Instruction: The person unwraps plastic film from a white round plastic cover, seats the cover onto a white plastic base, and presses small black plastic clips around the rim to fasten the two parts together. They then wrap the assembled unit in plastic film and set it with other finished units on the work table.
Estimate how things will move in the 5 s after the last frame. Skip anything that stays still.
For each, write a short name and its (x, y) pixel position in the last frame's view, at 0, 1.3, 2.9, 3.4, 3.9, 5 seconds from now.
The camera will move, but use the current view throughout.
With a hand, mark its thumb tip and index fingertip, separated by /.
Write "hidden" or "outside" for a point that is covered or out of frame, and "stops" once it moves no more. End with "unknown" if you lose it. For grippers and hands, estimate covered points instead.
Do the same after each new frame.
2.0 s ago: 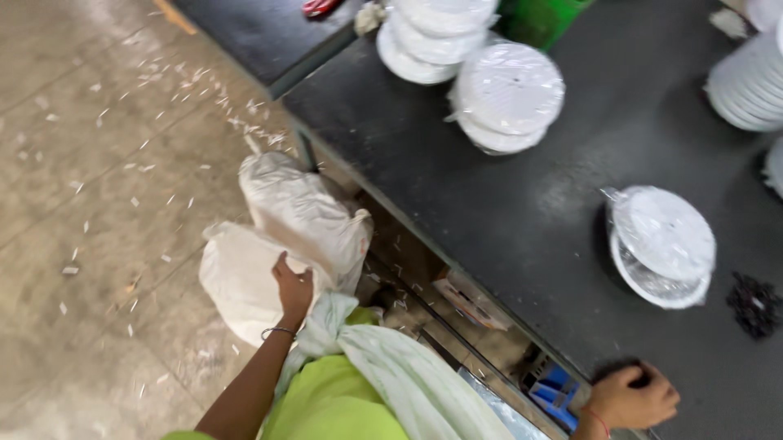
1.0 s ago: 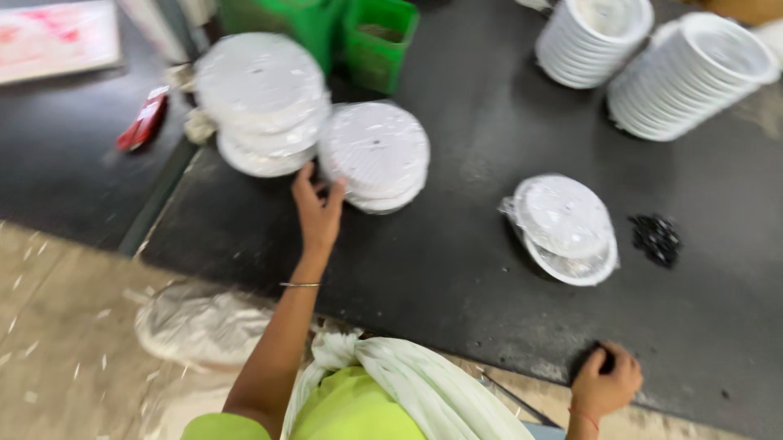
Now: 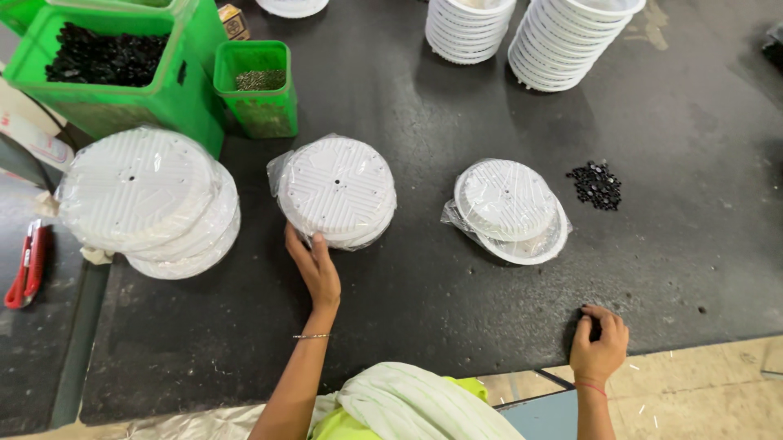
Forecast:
left hand: (317, 235)/(292, 217) (321, 234)/(293, 218) (262, 226)/(256, 222) (260, 242)/(258, 236) (258, 234)/(252, 229) (450, 193)/(424, 184)

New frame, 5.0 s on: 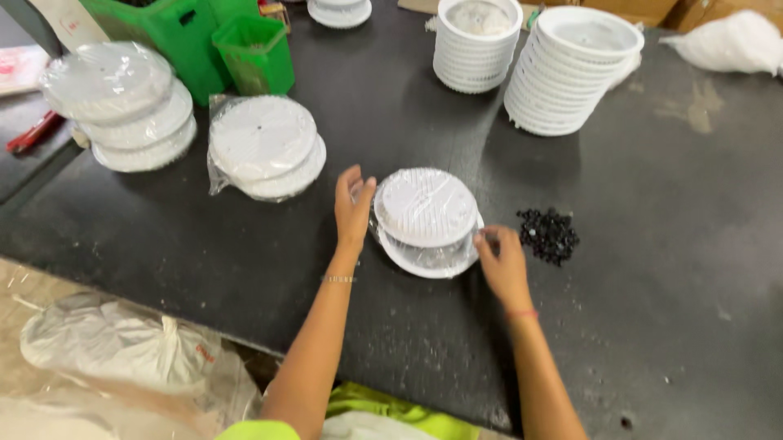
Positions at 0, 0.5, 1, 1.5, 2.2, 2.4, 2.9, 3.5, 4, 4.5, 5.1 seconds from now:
white round ribbed plastic cover: (426, 207) (428, 208) (424, 210) (422, 214) (382, 239) (379, 237) (378, 235) (379, 234) (402, 244) (451, 254) (419, 256)
white round ribbed plastic cover: (428, 247) (425, 248) (432, 251) (428, 259) (404, 301) (404, 301) (404, 301) (404, 301) (397, 300) (382, 279) (398, 273)
clear plastic bag: (426, 222) (428, 225) (425, 226) (423, 232) (384, 253) (374, 253) (377, 252) (389, 246) (406, 257) (416, 250) (407, 249)
left hand: (372, 182)/(358, 170) (371, 189)/(378, 182) (358, 191)/(366, 185) (354, 190)/(363, 186) (310, 217)/(297, 205) (410, 266)/(384, 224) (425, 265)/(415, 260) (344, 198)/(331, 191) (364, 230)/(354, 219) (363, 236)/(353, 232) (333, 225)/(334, 230)
right hand: (478, 238)/(485, 229) (444, 261)/(458, 231) (460, 260)/(463, 256) (456, 253)/(447, 241) (471, 251)/(465, 240) (460, 250)/(461, 238) (464, 242)/(467, 230) (446, 253)/(442, 245) (465, 241)/(454, 239) (505, 233)/(492, 228) (470, 241)/(460, 241)

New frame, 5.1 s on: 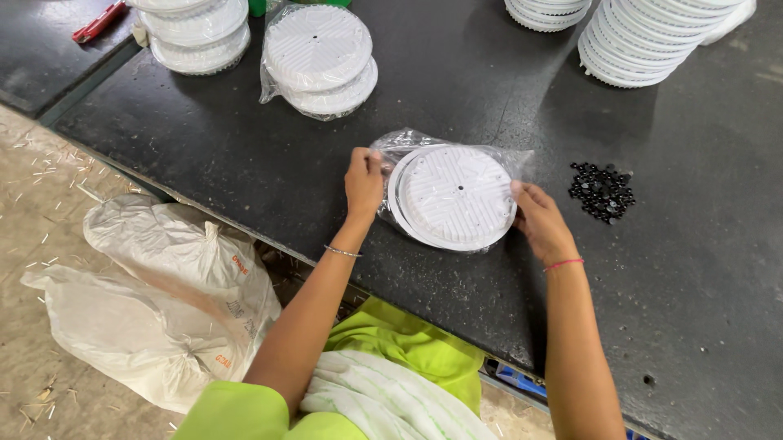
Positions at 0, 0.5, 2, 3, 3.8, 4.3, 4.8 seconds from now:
white round ribbed plastic cover: (459, 196) (462, 189) (508, 168) (496, 172) (458, 210) stops
clear plastic bag: (447, 187) (373, 162) hidden hidden hidden hidden hidden
left hand: (376, 151)/(376, 157) (308, 131)/(317, 135) (130, 298)/(80, 316) (137, 165)/(116, 155) (435, 153)/(448, 152) (428, 142)/(433, 139) (423, 138)/(428, 135)
right hand: (516, 185)/(504, 186) (524, 188)/(515, 187) (564, 190)/(557, 187) (551, 186)/(545, 174) (518, 189)/(515, 186) (579, 196)/(582, 193) (567, 205)/(571, 197)

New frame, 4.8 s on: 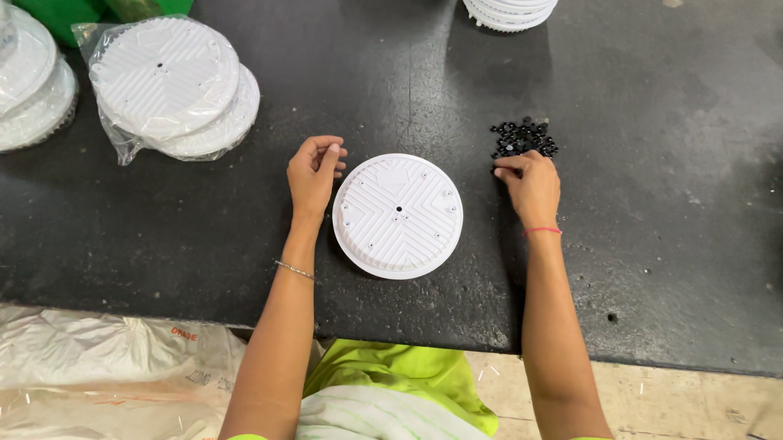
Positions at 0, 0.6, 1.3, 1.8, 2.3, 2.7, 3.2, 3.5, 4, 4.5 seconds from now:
white round ribbed plastic cover: (398, 215) (398, 215) (398, 215) (398, 215) (398, 215) (398, 215) (398, 215) (398, 215) (446, 238) (485, 84)
small black plastic clip: hidden (497, 179) (406, 201) (402, 206) (400, 207) (398, 209) (399, 208) (398, 209) (451, 230) (461, 88)
left hand: (335, 146)/(339, 141) (336, 145)/(340, 141) (342, 144)/(346, 139) (342, 146)/(346, 140) (342, 147)/(346, 141) (341, 144)/(345, 139) (341, 145)/(345, 139) (344, 147)/(348, 149) (364, 161)/(370, 150) (331, 136)/(338, 137)
right hand: (499, 170)/(500, 161) (502, 182)/(505, 170) (421, 205)/(411, 192) (413, 208)/(401, 198) (413, 206)/(398, 194) (420, 215)/(404, 207) (439, 219)/(401, 213) (433, 217)/(405, 210) (509, 250)/(490, 242) (511, 126)/(510, 111)

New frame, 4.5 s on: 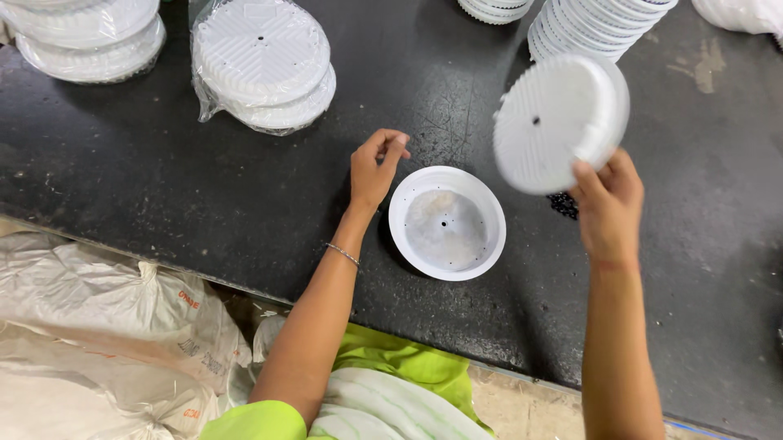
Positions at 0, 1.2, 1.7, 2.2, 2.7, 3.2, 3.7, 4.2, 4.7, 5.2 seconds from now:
white round ribbed plastic cover: (559, 122) (504, 93) stops
white round ribbed plastic cover: (447, 222) (469, 212) (463, 209) (458, 210) (454, 210) stops
small black plastic clip: hidden hidden hidden hidden (571, 203) (468, 201) (459, 206) (461, 205) (458, 206) (453, 207)
left hand: (401, 137)/(405, 140) (391, 134)/(404, 137) (412, 151)/(430, 163) (415, 156)/(424, 163) (415, 158)/(425, 162) (421, 158)/(429, 161) (423, 158)/(430, 161) (423, 159)/(431, 162) (425, 157)/(430, 163) (434, 166)/(429, 165)
right hand: (575, 164)/(577, 151) (437, 263)/(435, 245) (501, 181)/(490, 178) (585, 206)/(590, 196) (572, 209)/(579, 199) (473, 211)/(472, 194) (462, 217)/(462, 201) (476, 212)/(471, 199) (479, 221)/(462, 208) (487, 221)/(459, 209)

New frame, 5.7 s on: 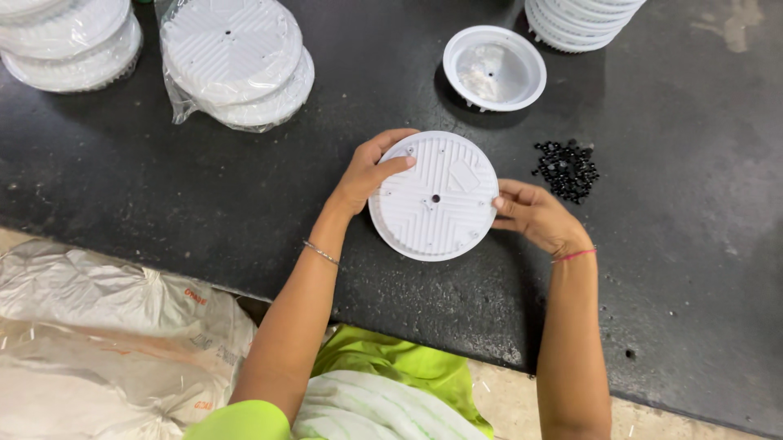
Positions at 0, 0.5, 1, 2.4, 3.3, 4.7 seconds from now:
white round ribbed plastic cover: (433, 196) (487, 77) (502, 51) (507, 64) stops
film-wrapped pack of white round covers: (230, 48) (230, 48) (230, 48) (230, 48) (278, 36) (440, 208)
small black plastic clip: (436, 198) (467, 91) hidden hidden hidden hidden
left hand: (412, 162)/(418, 137) (354, 116)/(365, 95) (380, 124)/(392, 112) (215, 85)/(164, 107) (250, 17)/(208, 19) (476, 198)/(471, 167)
right hand: (498, 198)/(482, 188) (520, 131)/(521, 116) (500, 94)/(493, 85) (534, 150)/(532, 144) (488, 164)/(481, 154) (482, 190)/(481, 162)

